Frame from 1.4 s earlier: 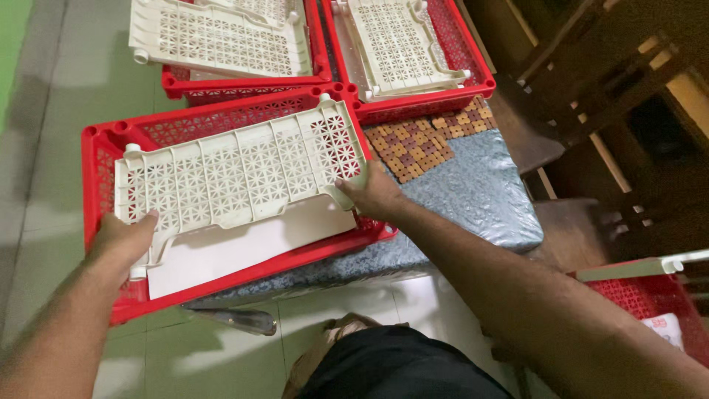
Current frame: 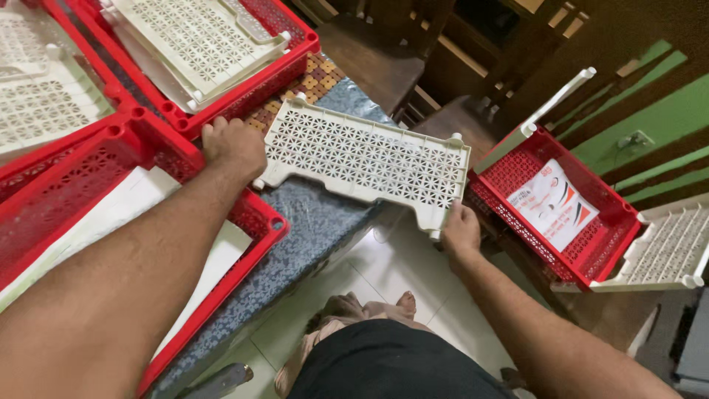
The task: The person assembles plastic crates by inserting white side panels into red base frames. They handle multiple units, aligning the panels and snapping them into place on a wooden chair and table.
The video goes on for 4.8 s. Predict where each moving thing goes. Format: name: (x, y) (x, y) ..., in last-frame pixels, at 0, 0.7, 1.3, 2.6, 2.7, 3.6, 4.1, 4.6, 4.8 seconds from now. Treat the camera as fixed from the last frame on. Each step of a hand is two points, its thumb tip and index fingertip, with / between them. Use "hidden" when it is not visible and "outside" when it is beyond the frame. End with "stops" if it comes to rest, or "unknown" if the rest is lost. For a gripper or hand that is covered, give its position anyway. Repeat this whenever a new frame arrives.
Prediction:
long white lattice side panel: (363, 161) (344, 167) (526, 111) stops
white lattice side panel: (530, 122) (530, 122) (530, 122) (541, 121) (538, 124) (558, 136) (563, 131) (537, 158) (534, 157)
red crate with paper and white feet: (554, 207) (554, 207) (554, 207) (546, 213) (544, 213) (556, 198) (566, 189) (582, 181) (586, 184)
left hand: (253, 149)/(248, 140) (328, 188)/(319, 176) (484, 212)/(471, 202) (477, 214)/(467, 213) (473, 209)/(470, 209) (466, 192)/(476, 190) (475, 182)/(487, 181) (463, 181)/(448, 194) (481, 155)/(470, 165)
right hand: (455, 202)/(447, 210) (425, 214)/(414, 228) (537, 246)/(517, 253) (519, 160)/(519, 153) (512, 160)/(521, 150) (537, 165)/(532, 173) (554, 152)/(547, 163) (528, 186)/(517, 198) (521, 181)/(511, 199)

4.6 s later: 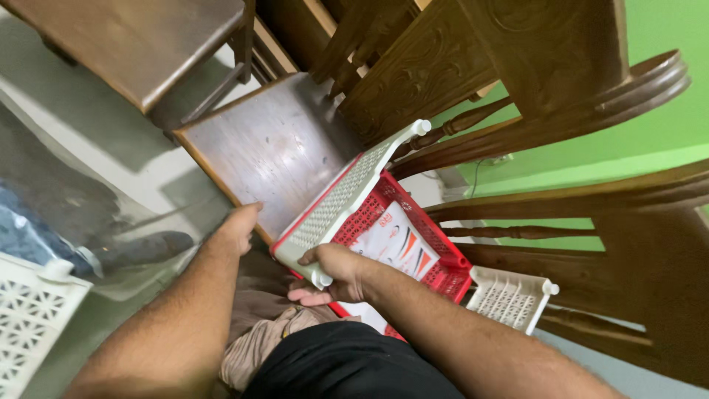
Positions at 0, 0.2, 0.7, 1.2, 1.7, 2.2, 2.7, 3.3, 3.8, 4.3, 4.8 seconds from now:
white lattice side panel: (341, 202) (342, 196) (333, 207) (309, 203) (298, 209) (290, 245) (247, 247) (273, 234) (241, 258) (290, 234) (305, 219)
red crate with paper and white feet: (388, 246) (393, 248) (388, 264) (389, 270) (381, 277) (381, 289) (392, 294) (401, 296) (384, 291) (393, 288) (423, 276)
left hand: (264, 200)/(251, 210) (285, 172)/(279, 177) (383, 186)/(370, 151) (348, 187)/(365, 156) (330, 195)/(368, 161) (408, 183)/(383, 179) (342, 186)/(337, 173) (360, 186)/(345, 172) (357, 193)/(347, 182) (364, 190)/(350, 181) (380, 168)/(369, 170)
right hand: (301, 260)/(292, 267) (299, 245)/(289, 264) (409, 146)/(420, 130) (387, 180)/(402, 168) (382, 184)/(393, 180) (374, 197)/(383, 197) (389, 204)/(387, 195) (373, 188)/(377, 178) (378, 175)/(378, 168) (385, 176)/(387, 174) (334, 204)/(367, 165)

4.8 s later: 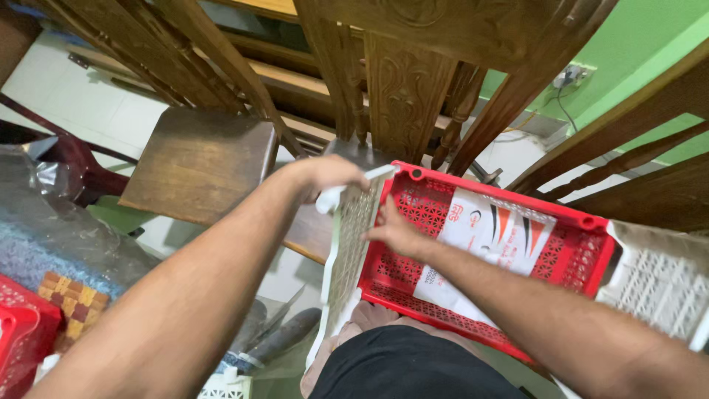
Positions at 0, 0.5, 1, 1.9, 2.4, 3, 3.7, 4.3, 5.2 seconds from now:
white lattice side panel: (349, 255) (358, 246) (364, 206) (366, 212) (366, 215) (362, 212) (360, 208) (356, 207) (387, 214)
red crate with paper and white feet: (482, 255) (452, 253) (454, 244) (463, 227) (472, 222) (467, 220) (468, 218) (466, 224) (465, 237)
left hand: (370, 186)/(371, 190) (359, 225)/(369, 220) (363, 297)/(360, 264) (362, 282)/(385, 283) (375, 282)/(387, 277) (371, 276)/(384, 269) (370, 275)/(384, 268) (365, 262)/(372, 257) (385, 209)/(392, 207)
right hand: (361, 232)/(380, 182) (353, 228)/(354, 221) (354, 215)/(371, 202) (345, 293)/(346, 302) (355, 295)/(359, 299) (352, 289)/(354, 299) (350, 287)/(354, 295) (355, 274)/(358, 285) (395, 286)/(410, 292)

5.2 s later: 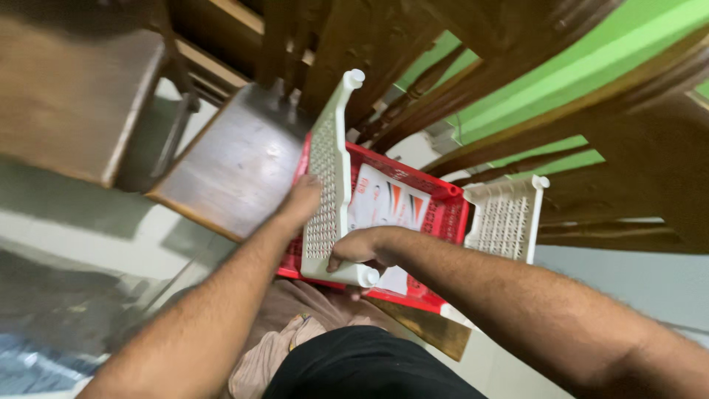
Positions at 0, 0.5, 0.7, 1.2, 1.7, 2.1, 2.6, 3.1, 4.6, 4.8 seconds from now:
white lattice side panel: (329, 188) (329, 188) (332, 194) (341, 138) (404, 130) (413, 147) (362, 146) (272, 158) outside outside
red crate with paper and white feet: (385, 222) (360, 222) (360, 224) (356, 218) (358, 218) (357, 224) (353, 253) stops
left hand: (324, 183)/(325, 181) (300, 164)/(286, 152) (301, 151)/(294, 146) (302, 157)/(297, 149) (303, 158)/(302, 153) (303, 157)/(292, 155) (328, 139)/(313, 140) (209, 165)/(229, 170) unknown
right hand: (332, 268)/(342, 274) (326, 170)/(344, 157) (318, 128)/(333, 121) (345, 139)/(340, 122) (345, 132)/(333, 123) (359, 131)/(354, 119) (386, 91)/(393, 86) (327, 116)/(325, 107) outside outside

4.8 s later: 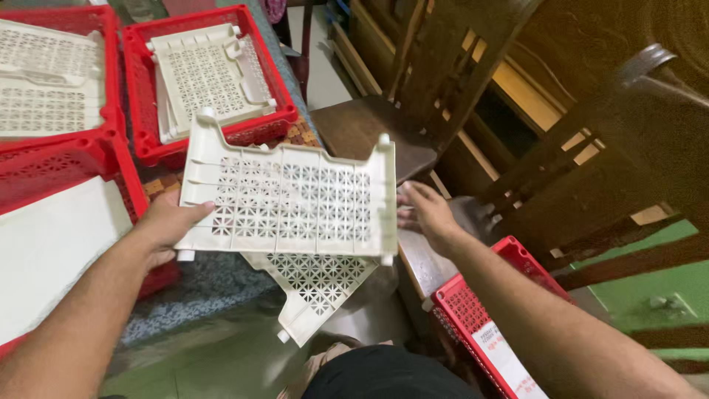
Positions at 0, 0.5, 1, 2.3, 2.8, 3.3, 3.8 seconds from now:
white lattice side panel: (290, 202) (295, 229) (294, 229) (462, 295) stops
red crate with paper and white feet: (504, 332) (504, 332) (504, 332) (569, 352) (547, 336) (558, 315) (554, 286)
left hand: (211, 207)/(215, 195) (244, 204)/(228, 187) (344, 244)/(338, 227) outside outside outside outside
right hand: (407, 191)/(406, 188) (366, 265)/(371, 259) (412, 285)/(405, 287) outside outside outside outside

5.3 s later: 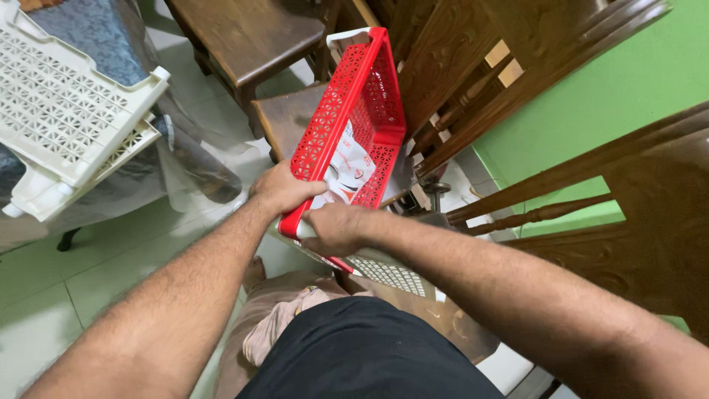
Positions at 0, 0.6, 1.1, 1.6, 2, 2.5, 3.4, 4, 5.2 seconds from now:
red crate with paper and white feet: (349, 144) (350, 127) (351, 131) (352, 125) (347, 124) (345, 124) (302, 131) (313, 83) (283, 53)
white lattice side panel: (382, 272) (369, 250) (392, 247) (385, 237) (375, 239) (372, 233) (381, 140) (395, 70) outside
left hand: (323, 189)/(307, 173) (282, 165)/(242, 165) (286, 148)/(282, 151) (280, 126)/(277, 136) (272, 116)/(268, 124) (264, 111)/(261, 119) (218, 64)/(235, 70) (294, 141)/(280, 146) (291, 96)/(266, 119)
right hand: (307, 248)/(315, 231) (314, 210)/(323, 192) (335, 216)/(333, 197) (332, 200)/(319, 185) (322, 202)/(321, 188) (328, 185)/(335, 173) (446, 166)/(449, 167) (452, 54)/(443, 70) (347, 110)/(346, 110)

